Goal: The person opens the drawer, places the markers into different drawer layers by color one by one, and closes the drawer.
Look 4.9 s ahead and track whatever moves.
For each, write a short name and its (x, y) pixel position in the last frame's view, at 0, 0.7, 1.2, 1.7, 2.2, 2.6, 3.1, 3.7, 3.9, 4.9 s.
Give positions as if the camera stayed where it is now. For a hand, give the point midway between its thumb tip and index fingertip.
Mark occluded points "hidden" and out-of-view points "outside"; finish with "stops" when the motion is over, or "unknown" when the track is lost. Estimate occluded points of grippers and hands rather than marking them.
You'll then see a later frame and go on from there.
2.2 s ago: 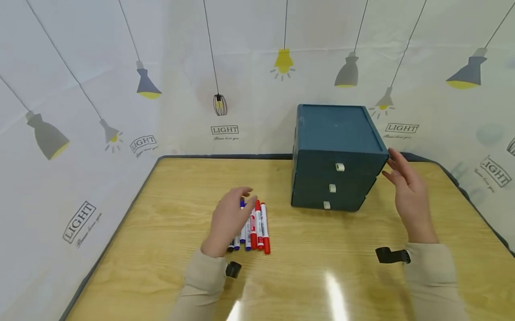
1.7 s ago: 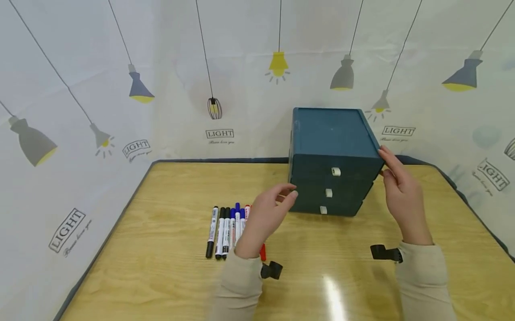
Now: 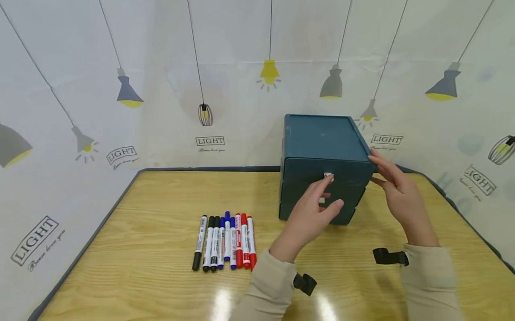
teal plastic drawer with white pull tab: (328, 170) (331, 176) (333, 181) (334, 185) (338, 191) (338, 195) (338, 198) (341, 208) stops
left hand: (335, 186) (334, 190) (335, 198) (339, 206) (342, 216) (342, 224) (340, 236) (347, 251) (348, 254) (351, 247)

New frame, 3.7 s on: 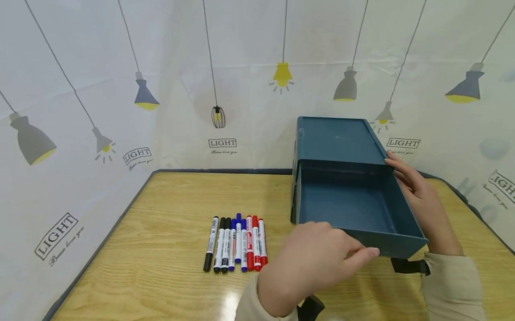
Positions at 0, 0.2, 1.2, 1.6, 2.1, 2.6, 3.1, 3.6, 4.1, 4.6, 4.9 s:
left hand: (365, 256) (366, 259) (370, 251) (307, 209) (285, 190) (281, 198) (265, 211) (264, 217) (266, 223) (268, 229) (269, 229)

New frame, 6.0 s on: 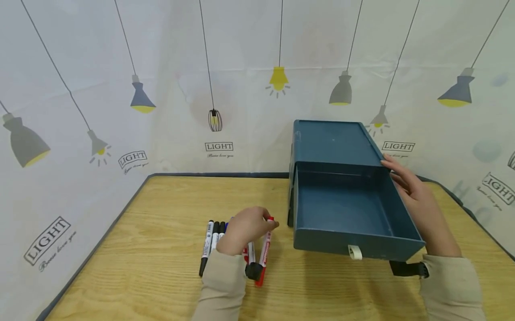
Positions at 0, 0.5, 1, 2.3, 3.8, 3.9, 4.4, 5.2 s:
red-capped white marker: (266, 251) (267, 226) (268, 197) (281, 163) (328, 209) (330, 213) (329, 222) (327, 230)
left hand: (274, 222) (269, 206) (262, 181) (257, 163) (310, 193) (311, 198) (313, 213) (312, 222)

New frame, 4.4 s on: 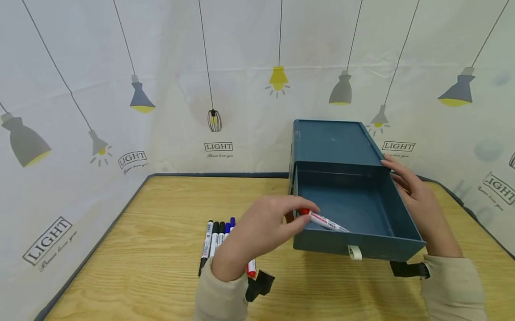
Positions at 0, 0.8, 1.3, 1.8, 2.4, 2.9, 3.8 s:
left hand: (312, 214) (312, 222) (312, 224) (314, 224) (302, 195) (283, 181) (271, 207)

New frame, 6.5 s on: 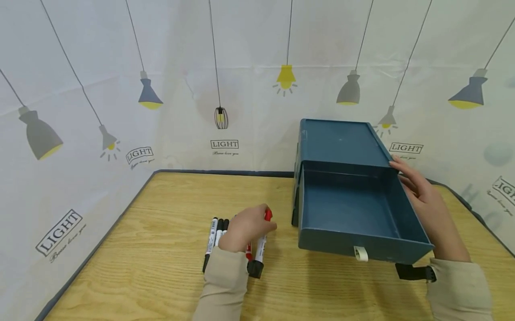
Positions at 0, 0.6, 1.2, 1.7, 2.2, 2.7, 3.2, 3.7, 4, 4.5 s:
red-capped white marker: (262, 242) (274, 225) (282, 209) (277, 188) (277, 177) (295, 182) (300, 196) (311, 206) (326, 220) (329, 226)
left hand: (272, 218) (278, 200) (278, 187) (272, 173) (266, 168) (284, 174) (292, 184) (298, 191) (304, 205) (306, 214)

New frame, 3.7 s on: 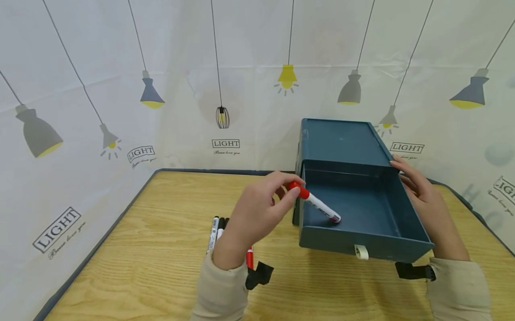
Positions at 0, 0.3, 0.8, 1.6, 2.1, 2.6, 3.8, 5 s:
red-capped white marker: (315, 202) (330, 216) (332, 222) (339, 226) (345, 226) (344, 227) (346, 229) hidden
left hand: (301, 189) (307, 202) (308, 212) (313, 221) (317, 214) (324, 220) (321, 222) (299, 190)

